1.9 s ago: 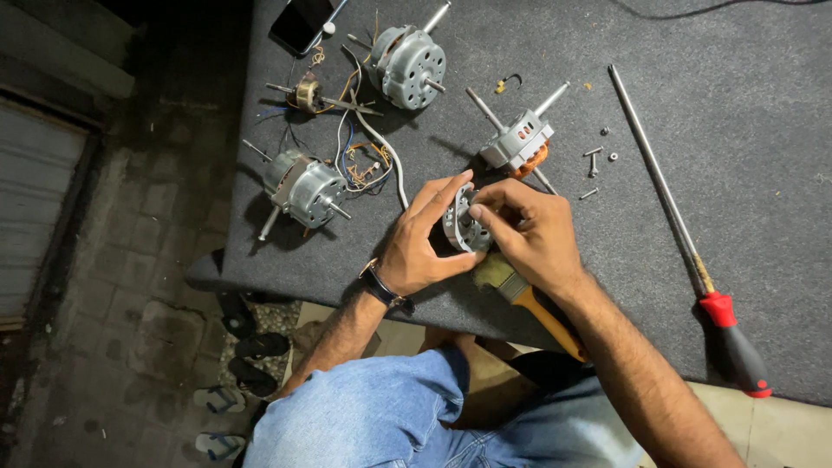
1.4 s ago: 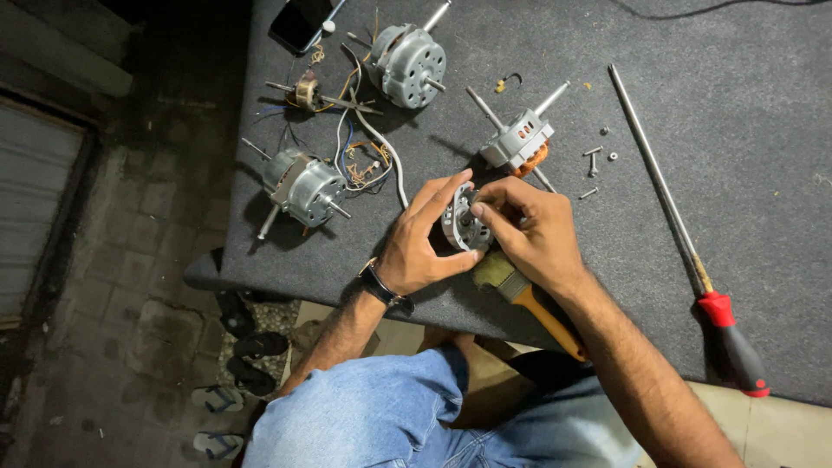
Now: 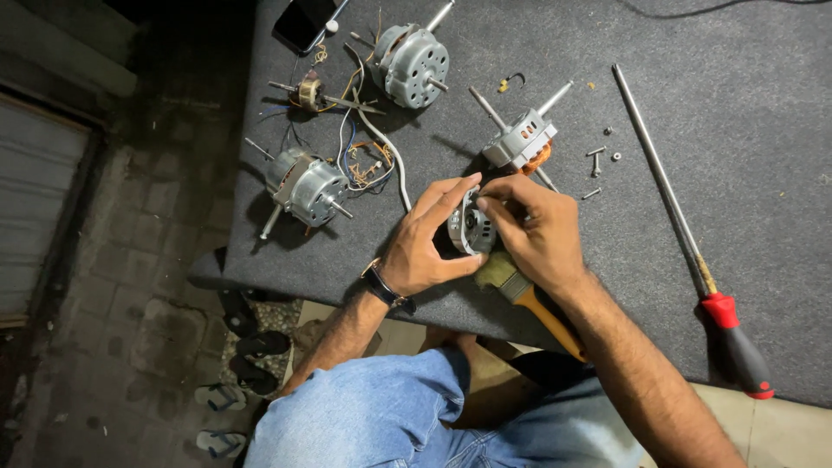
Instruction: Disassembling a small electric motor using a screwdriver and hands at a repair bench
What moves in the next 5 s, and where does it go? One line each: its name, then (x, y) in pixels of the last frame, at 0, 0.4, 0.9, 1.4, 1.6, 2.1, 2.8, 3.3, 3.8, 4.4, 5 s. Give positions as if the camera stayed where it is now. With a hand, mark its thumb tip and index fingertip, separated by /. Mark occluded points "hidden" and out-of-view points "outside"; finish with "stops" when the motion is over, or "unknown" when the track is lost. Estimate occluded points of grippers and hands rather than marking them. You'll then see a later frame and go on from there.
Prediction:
silver motor end cover: (472, 222) (473, 224) (473, 228) (473, 226) (473, 226) (472, 225) (454, 209) (458, 204) stops
left hand: (485, 261)/(480, 174) (483, 263)/(483, 177) (482, 263)/(486, 182) (484, 263)/(485, 180) (484, 262)/(484, 178) (485, 263)/(484, 179) (467, 254)/(443, 159) (475, 235)/(451, 170) (473, 232)/(437, 154) (473, 234)/(444, 155) (469, 231)/(444, 155)
right hand: (483, 200)/(481, 195) (479, 203)/(479, 199) (482, 202)/(477, 196) (477, 208)/(475, 202) (478, 203)/(477, 197) (477, 210)/(474, 202) (503, 191)/(503, 184) (484, 201)/(485, 193) (474, 205)/(467, 190) (471, 202)/(466, 190) (472, 207)/(471, 197)

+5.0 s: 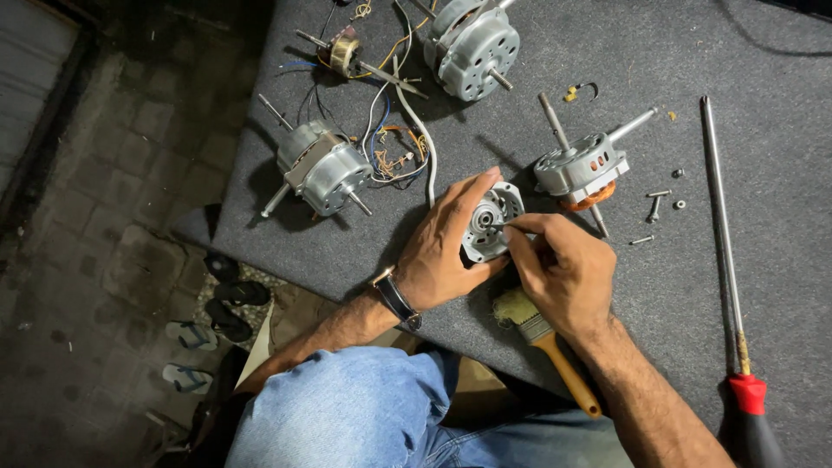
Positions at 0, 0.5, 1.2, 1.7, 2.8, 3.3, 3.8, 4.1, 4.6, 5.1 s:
silver motor end cover: (491, 221) (491, 221) (493, 223) (495, 226) (495, 228) (498, 231) (490, 227) (499, 228) (506, 234) (506, 236)
small thin metal pick: (501, 225) (505, 222) (506, 219) (511, 217) (502, 220) (506, 223) (511, 226) (519, 223) (516, 223) (512, 226)
left hand: (498, 254)/(494, 169) (495, 252)/(493, 168) (502, 258)/(494, 168) (502, 256)/(483, 163) (505, 257)/(486, 165) (506, 258)/(494, 172) (509, 271)/(488, 193) (505, 269)/(500, 179) (509, 275)/(514, 194) (508, 276)/(515, 196)
right hand: (509, 230)/(511, 220) (513, 225)/(514, 221) (518, 223)/(520, 216) (525, 221)/(523, 216) (508, 226)/(506, 218) (509, 226)/(504, 220) (522, 230)/(519, 219) (526, 225)/(529, 213) (525, 225)/(523, 212) (520, 230)/(519, 222)

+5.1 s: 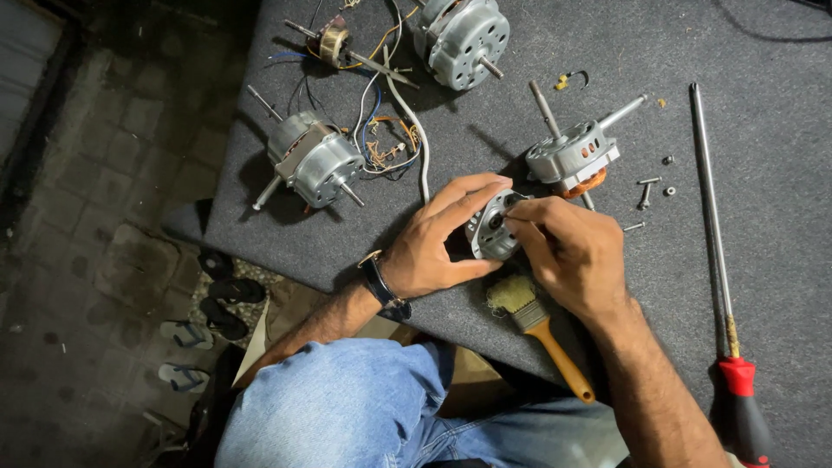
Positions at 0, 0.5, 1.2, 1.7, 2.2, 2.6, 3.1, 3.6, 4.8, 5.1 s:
right hand: (511, 218)/(509, 210) (516, 217)/(514, 203) (515, 214)/(513, 200) (515, 212)/(516, 198) (521, 215)/(519, 203) (524, 219)/(519, 208) (512, 215)/(514, 203) (531, 206)/(529, 198) (529, 209)/(529, 206) (530, 206)/(535, 193)

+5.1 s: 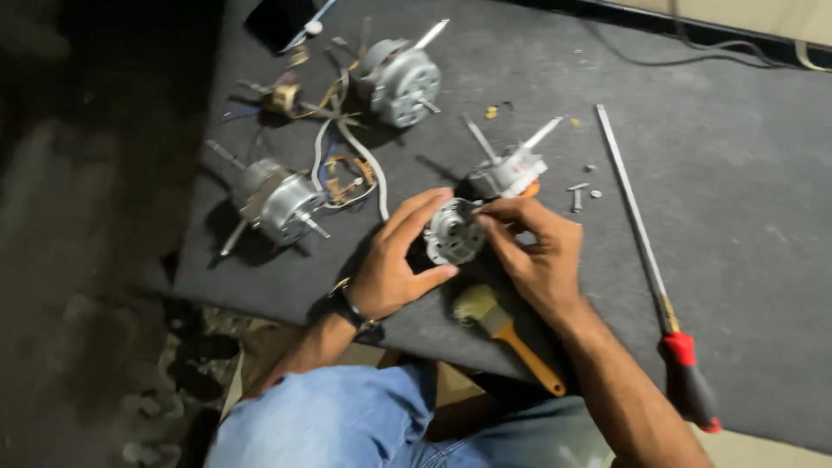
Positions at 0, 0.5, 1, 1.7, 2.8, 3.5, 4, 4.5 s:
right hand: (479, 220)/(481, 207) (464, 219)/(466, 209) (478, 216)/(482, 211) (470, 224)/(473, 216) (467, 223)/(475, 219) (462, 225)/(465, 221) (459, 227)/(460, 217) (459, 225)/(463, 213)

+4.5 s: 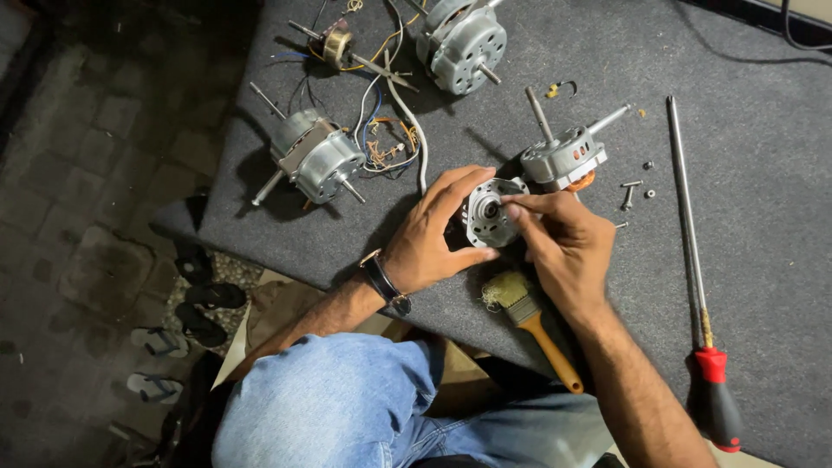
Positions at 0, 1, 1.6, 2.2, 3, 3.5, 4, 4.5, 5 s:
left hand: (495, 254)/(493, 169) (496, 254)/(498, 171) (499, 259)/(491, 176) (503, 258)/(504, 181) stops

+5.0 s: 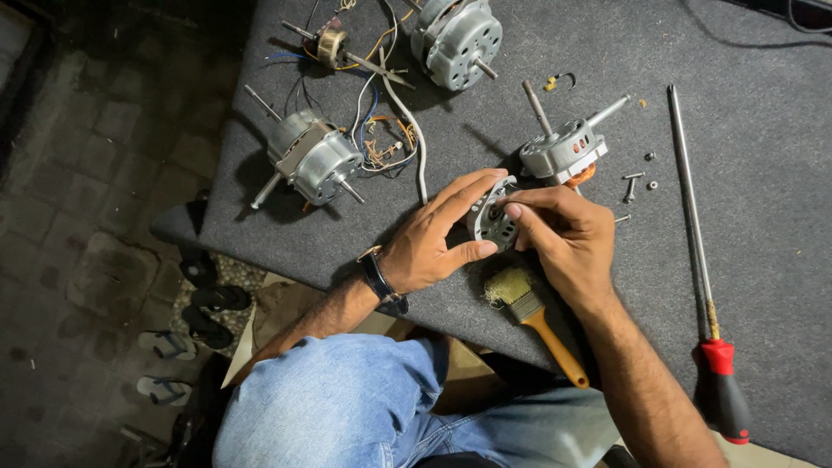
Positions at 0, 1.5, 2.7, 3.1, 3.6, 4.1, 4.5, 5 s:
silver motor end cover: (494, 214) (497, 214) (474, 201) (498, 190) (495, 201) stops
small thin metal pick: (499, 204) (500, 207) (510, 202) (529, 193) (511, 196) (508, 201) (505, 206) (495, 227)
left hand: (500, 248)/(504, 174) (499, 249)/(503, 172) (438, 162)/(496, 172) (470, 137)/(521, 159) (469, 147)/(523, 172) (467, 146)/(524, 178) (467, 146)/(522, 182) (466, 139)/(523, 175)
right hand: (509, 207)/(510, 196) (505, 210)/(508, 197) (520, 207)/(522, 199) (535, 201)/(539, 189) (519, 204)/(518, 192) (521, 212)/(518, 197) (514, 217)/(507, 202) (501, 228)/(495, 224)

